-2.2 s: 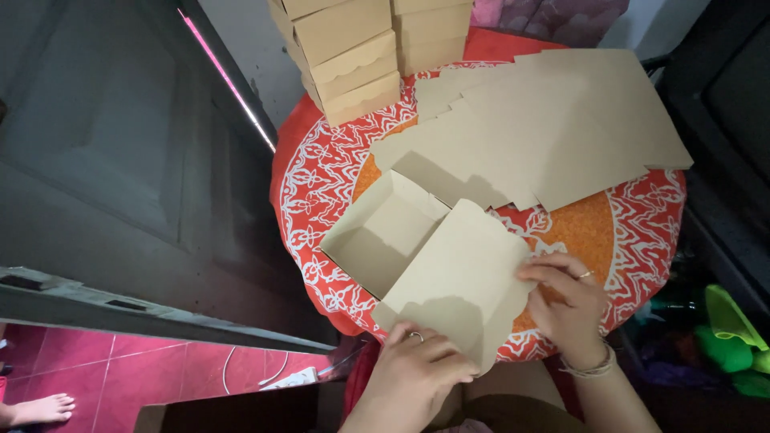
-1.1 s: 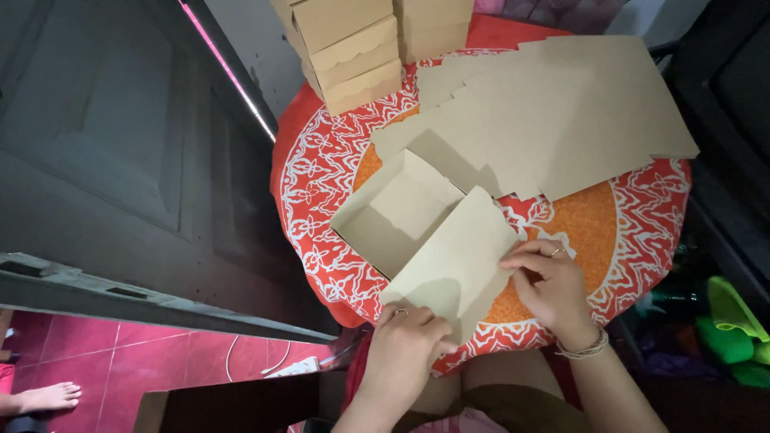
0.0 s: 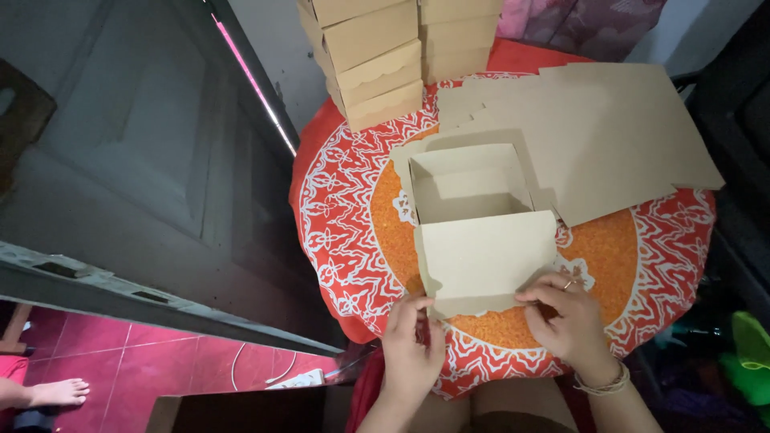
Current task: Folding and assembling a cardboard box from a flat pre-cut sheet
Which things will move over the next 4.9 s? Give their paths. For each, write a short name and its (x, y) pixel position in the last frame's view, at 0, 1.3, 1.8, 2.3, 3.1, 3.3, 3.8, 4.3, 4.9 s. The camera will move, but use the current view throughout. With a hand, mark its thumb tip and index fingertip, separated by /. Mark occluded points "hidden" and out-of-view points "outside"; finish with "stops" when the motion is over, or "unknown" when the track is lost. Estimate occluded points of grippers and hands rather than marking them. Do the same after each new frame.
open cardboard box with hinged lid: (484, 230) (481, 227) (474, 228) (476, 227) (479, 221) (478, 217) stops
left hand: (432, 320)/(432, 304) (435, 317)/(440, 285) (437, 313)/(417, 288) (444, 312)/(433, 292) (419, 300)/(406, 271) (440, 295)/(424, 281) (450, 301)/(441, 296) (458, 302)/(450, 306) (468, 297)/(451, 287)
right hand: (527, 301)/(519, 302) (526, 302)/(516, 295) (528, 302)/(516, 294) (526, 303)/(514, 294) (549, 290)/(538, 281) (543, 293)/(536, 275) (471, 316)/(476, 313) (482, 307)/(474, 295) (480, 305)/(473, 290)

